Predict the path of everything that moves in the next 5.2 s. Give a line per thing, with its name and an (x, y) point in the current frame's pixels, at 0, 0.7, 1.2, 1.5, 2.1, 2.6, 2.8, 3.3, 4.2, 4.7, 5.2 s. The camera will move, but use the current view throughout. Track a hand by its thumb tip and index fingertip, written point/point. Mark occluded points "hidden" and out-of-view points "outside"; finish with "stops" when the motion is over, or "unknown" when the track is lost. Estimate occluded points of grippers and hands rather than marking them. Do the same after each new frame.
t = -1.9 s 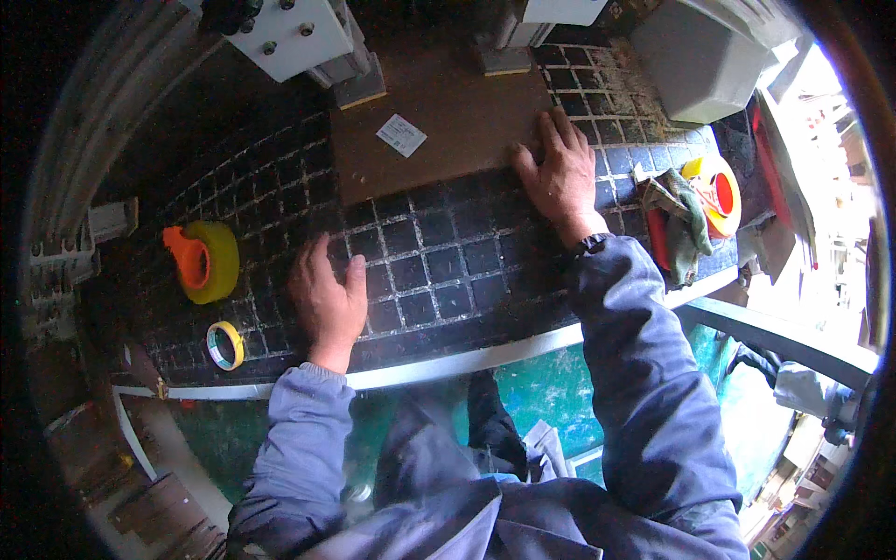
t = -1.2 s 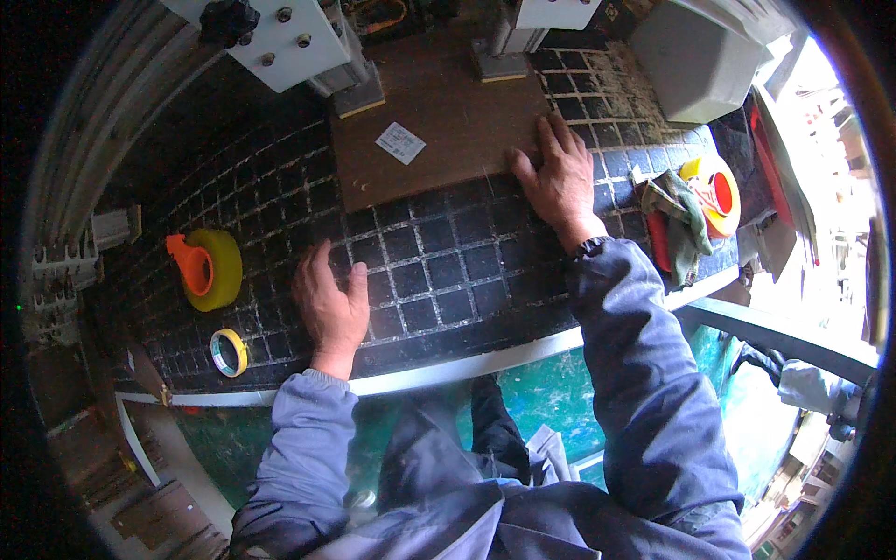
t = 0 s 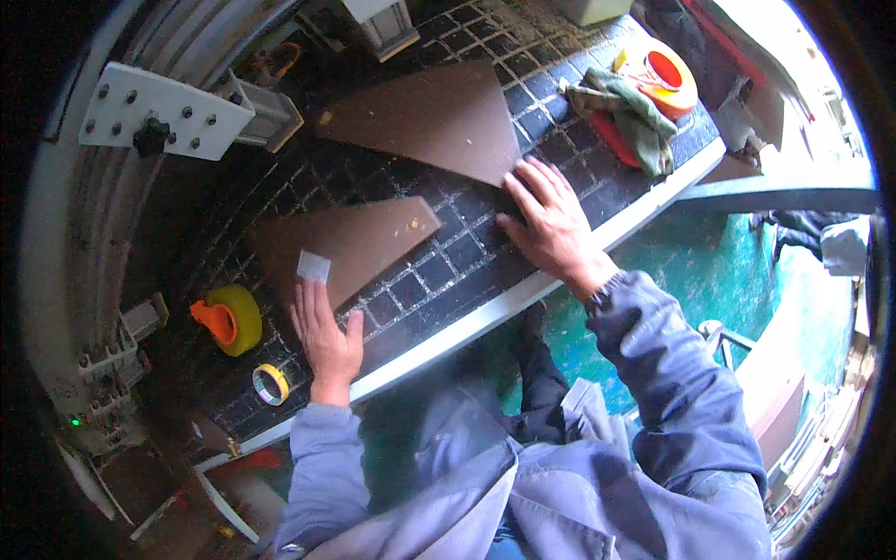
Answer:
brown tapered wooden panel with yellow mark: (437, 119) (511, 225) (499, 335) (469, 362) (359, 361) (350, 387) (363, 378) (378, 391) (390, 369) (434, 412) (448, 398)
brown tapered wooden panel with white label: (340, 249) (318, 311) stops
left hand: (357, 314)/(318, 280) (404, 316)/(377, 292) (413, 432)/(361, 371) (359, 488)/(312, 437) (254, 445)/(247, 404) (261, 461)/(243, 415) (267, 476)/(243, 426) (281, 502)/(245, 450) (301, 501)/(246, 442) (337, 511)/(289, 454) (390, 537)/(338, 495)
right hand: (505, 220)/(507, 180) (561, 297)/(550, 287) (579, 370)/(570, 356) (596, 377)/(576, 350) (588, 462)/(500, 431) (596, 480)/(526, 446) (581, 435)/(531, 400) (572, 413)/(522, 379) (599, 371)/(627, 246) (564, 335)/(586, 224) (576, 310)/(553, 247)

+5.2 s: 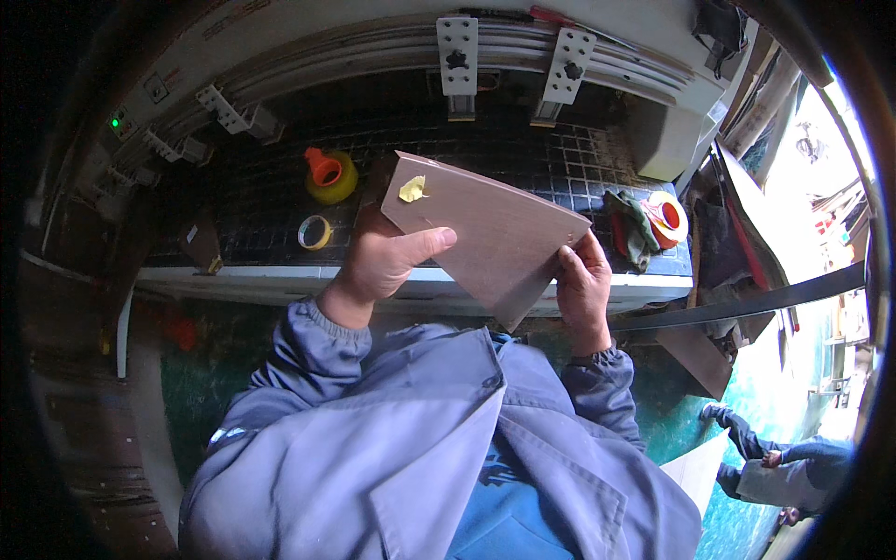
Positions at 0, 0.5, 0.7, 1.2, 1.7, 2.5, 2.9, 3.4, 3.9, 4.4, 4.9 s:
brown tapered wooden panel with yellow mark: (493, 235) (503, 202) (498, 209) (532, 240) (494, 239) (519, 432) outside outside outside outside outside
left hand: (448, 235)/(451, 196) (510, 243)/(509, 209) (488, 220)/(496, 204) (439, 297)/(440, 293) (365, 308)/(357, 294) (414, 279)/(428, 277) (429, 337)/(450, 336) (440, 341)/(453, 341) (416, 475)/(428, 471) outside (362, 378)/(375, 369)
right hand: (563, 249)/(564, 222) (564, 230)/(567, 205) (565, 247)/(558, 219) (575, 271)/(566, 268) (532, 268)/(525, 267) (501, 433)/(511, 423) (437, 554)/(450, 553) outside outside outside outside

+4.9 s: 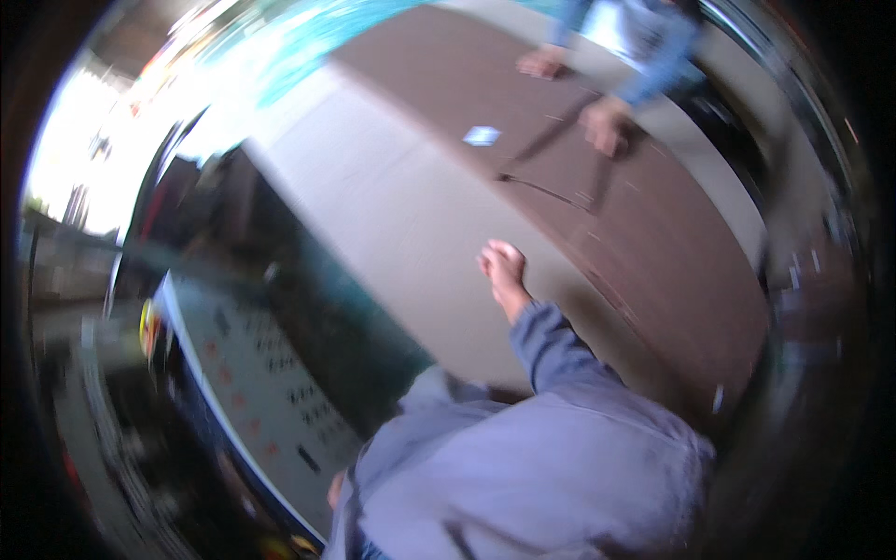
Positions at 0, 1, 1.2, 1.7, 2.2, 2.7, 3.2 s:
brown tapered wooden panel with white label: (235, 478) (235, 478) (239, 481) (229, 456) (225, 453) (308, 429) (506, 231)
left hand: (357, 470)/(350, 464) (306, 536)/(283, 537) (259, 494)/(234, 490) (250, 468)/(212, 453) (244, 462)/(194, 433) (257, 414)/(304, 379) (377, 286)/(414, 291)
right hand: (486, 250)/(485, 244) (436, 464)/(429, 455) (445, 466)/(441, 454) (490, 471)/(487, 460) (415, 490)/(403, 450) (383, 487)/(361, 420) (509, 292)/(510, 284)

